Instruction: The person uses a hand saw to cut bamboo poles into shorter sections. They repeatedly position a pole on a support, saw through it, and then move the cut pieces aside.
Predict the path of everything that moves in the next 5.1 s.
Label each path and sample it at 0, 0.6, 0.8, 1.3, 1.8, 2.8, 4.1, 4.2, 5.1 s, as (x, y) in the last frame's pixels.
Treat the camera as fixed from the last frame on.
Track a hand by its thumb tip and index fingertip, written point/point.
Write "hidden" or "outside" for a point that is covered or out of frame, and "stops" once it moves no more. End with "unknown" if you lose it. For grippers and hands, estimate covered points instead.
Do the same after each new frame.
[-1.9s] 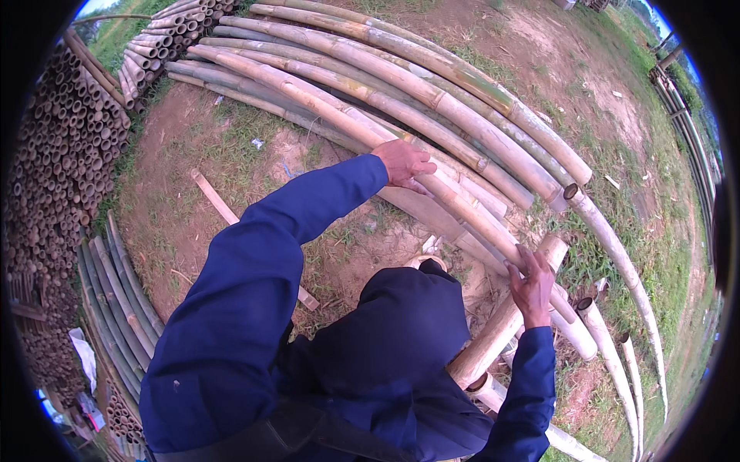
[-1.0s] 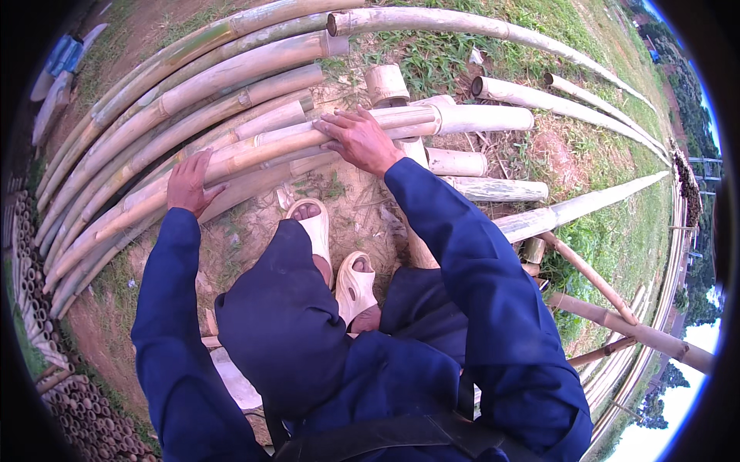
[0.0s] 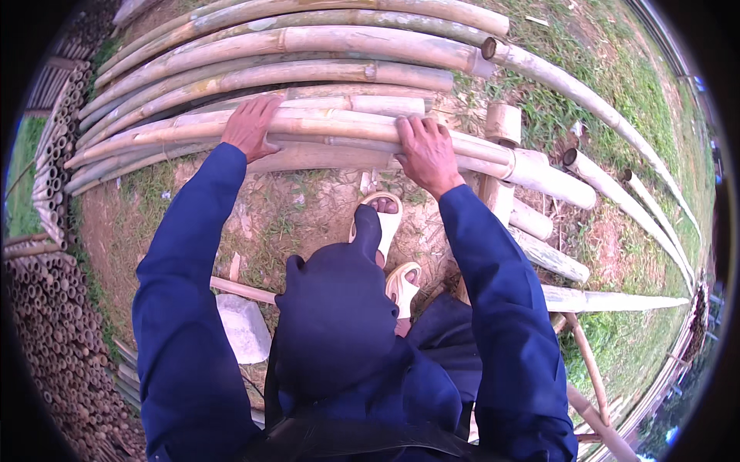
thin bamboo measuring stick: (272, 124) (302, 124) (288, 120) (274, 139) (264, 128) (254, 117) (322, 102) (334, 105) (343, 113)
left hand: (283, 147)/(288, 100) (370, 148)/(374, 111) (377, 151)/(374, 114) (372, 162)/(344, 135) (362, 147)/(332, 124) (345, 134)/(312, 115) (356, 117)/(337, 98) (356, 117)/(339, 95) (338, 143)/(343, 102)
right hand: (401, 155)/(402, 120) (403, 152)/(408, 118) (435, 142)/(433, 116) (444, 163)/(447, 146) (451, 152)/(455, 134) (435, 139)/(438, 119) (435, 128)/(441, 112) (429, 128)/(434, 113) (427, 156)/(423, 119)

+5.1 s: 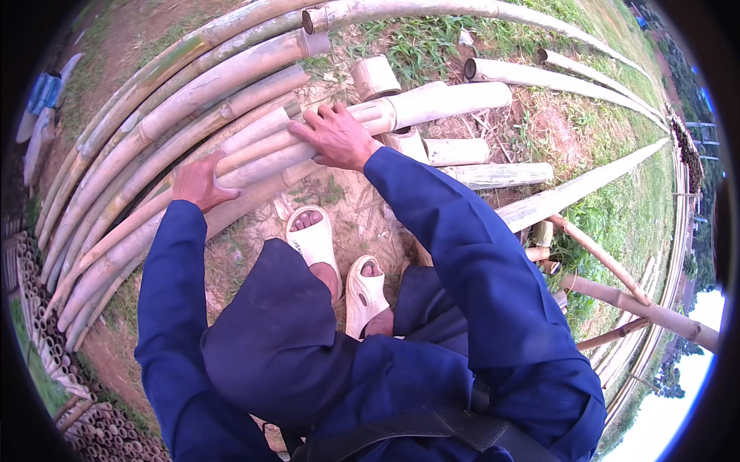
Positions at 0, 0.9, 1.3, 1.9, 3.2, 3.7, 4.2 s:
thin bamboo measuring stick: (222, 165) (231, 160) (215, 149) (228, 159) (224, 154) (219, 156) (188, 180)
hand saw with orange handle: hidden (520, 246) (520, 246) (510, 289) (413, 259) (400, 257) (389, 254)
left hand: (235, 192)/(220, 154) (250, 182)/(229, 149) (235, 170)/(219, 137) (246, 185)/(223, 149) (259, 179)/(231, 152) (271, 155)/(237, 138) (280, 155)/(252, 139)
right hand: (318, 155)/(290, 126) (291, 188)/(280, 144) (538, 290)/(542, 289) (462, 349)/(466, 334) (412, 300)/(416, 290) (397, 300)/(404, 295) (421, 290)/(423, 287)

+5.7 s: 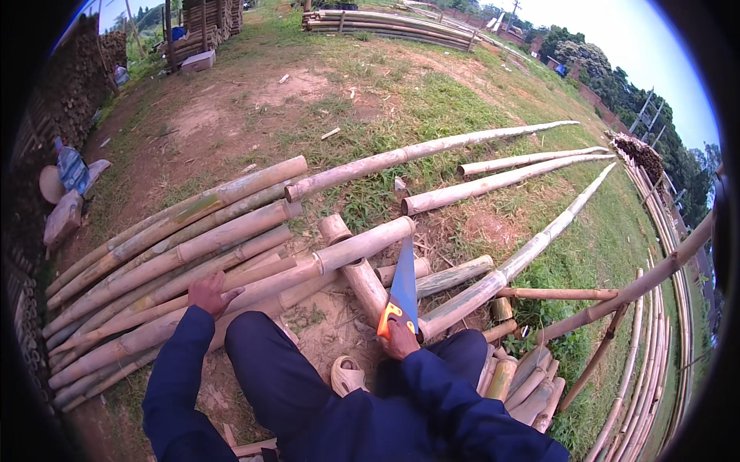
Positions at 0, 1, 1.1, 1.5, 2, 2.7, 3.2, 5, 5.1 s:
thin bamboo measuring stick: (208, 293) (185, 314) (183, 316) (188, 320) (196, 317) (199, 295) (199, 300) (229, 295) (231, 296)
thick pale bamboo pole: (237, 299) (237, 299) (237, 299) (237, 299) (237, 299) (237, 299) (237, 299) (253, 300) (255, 301)
hand saw with orange handle: (401, 298) (380, 330) (380, 330) (380, 330) (380, 330) (380, 330) (380, 330) (414, 293) (413, 307)
left hand: (244, 290)/(222, 279) (263, 305)/(237, 297) (263, 305)/(236, 297) (265, 306)/(239, 307) (276, 298)/(249, 298) (268, 275)/(242, 272) (257, 286)/(242, 275) (253, 309)/(245, 283) (253, 310)/(245, 284)
right hand: (379, 334)/(388, 322) (295, 293)/(302, 274) (293, 291)/(300, 273) (290, 291)/(291, 279) (306, 278)/(300, 268) (282, 263)/(277, 249) (286, 267)/(280, 252) (421, 325)/(425, 328) (428, 344)/(430, 348)

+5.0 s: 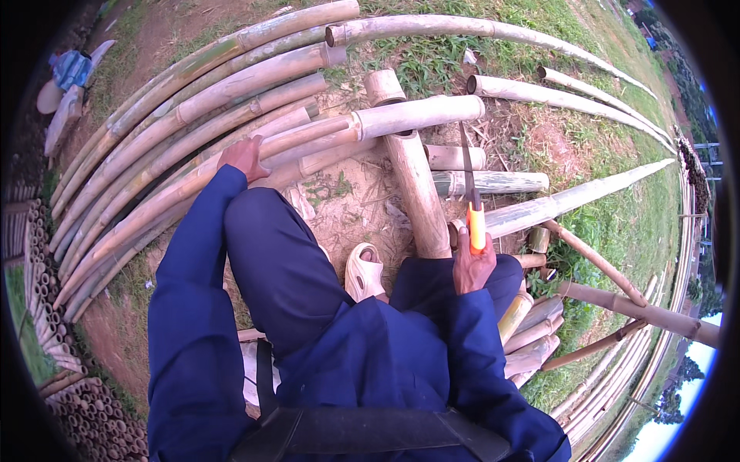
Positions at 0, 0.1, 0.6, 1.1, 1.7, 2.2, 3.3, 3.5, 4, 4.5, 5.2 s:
hand saw with orange handle: (473, 196) (472, 219) (441, 241) (397, 239) (388, 197) (396, 235) (394, 226) (392, 218) (396, 231) (382, 200) (366, 145)
right hand: (463, 231)/(467, 235) (468, 261)/(467, 265) (443, 311)/(450, 307) (403, 307)/(409, 300) (396, 270)/(398, 262) (400, 286)/(402, 269) (395, 282)/(396, 274) (392, 279)/(394, 266) (395, 285)/(395, 270) (384, 264)/(384, 254) (373, 203)/(377, 205)

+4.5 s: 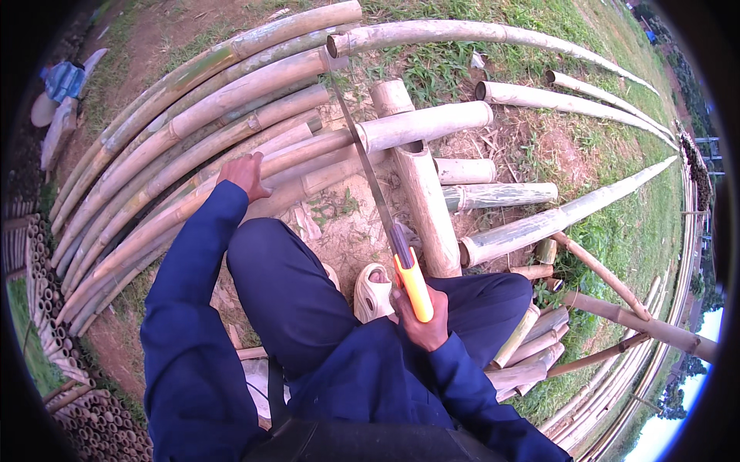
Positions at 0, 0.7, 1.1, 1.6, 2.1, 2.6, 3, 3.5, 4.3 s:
thin bamboo measuring stick: (243, 173) (244, 180) (245, 181) (250, 180) (248, 176) (253, 177) (249, 170) (253, 170) (158, 302)
hand saw with orange handle: (395, 237) (378, 178) (380, 193) (391, 217) (397, 238) (392, 199) (392, 189) stops
left hand: (268, 190)/(257, 161) (265, 191)/(256, 156) (267, 189)/(254, 162) (266, 189)/(258, 154) (267, 190)/(255, 161) (269, 193)/(259, 160) (274, 187)/(261, 160) (273, 187)/(262, 159) (290, 176)/(268, 142)
right hand: (396, 297)/(396, 286) (384, 236)/(388, 237) (385, 256)/(389, 257) (394, 273)/(395, 270) (399, 293)/(399, 276) (398, 253)/(398, 246) (390, 251)/(395, 254) (392, 255)/(392, 255) (391, 245)/(397, 240)

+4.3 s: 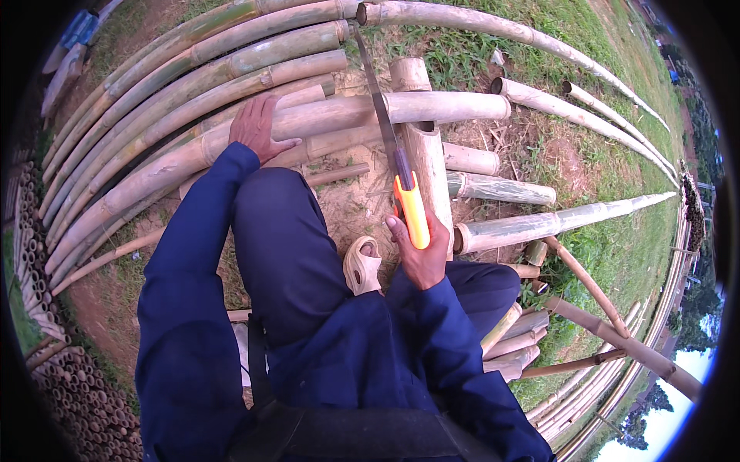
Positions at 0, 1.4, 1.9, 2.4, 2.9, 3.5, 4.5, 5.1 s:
thick pale bamboo pole: (266, 126) (278, 124) (278, 122) stops
hand saw with orange handle: (398, 159) (393, 144) (400, 150) (398, 136) (398, 130) (396, 131) (401, 136) (402, 146)
right hand: (392, 218)/(397, 214) (386, 204)/(392, 211) (396, 214)/(398, 216) (391, 187)/(396, 189) (389, 184)/(398, 184) (390, 194)/(396, 196) (395, 192)/(399, 195) (395, 200)/(398, 205)

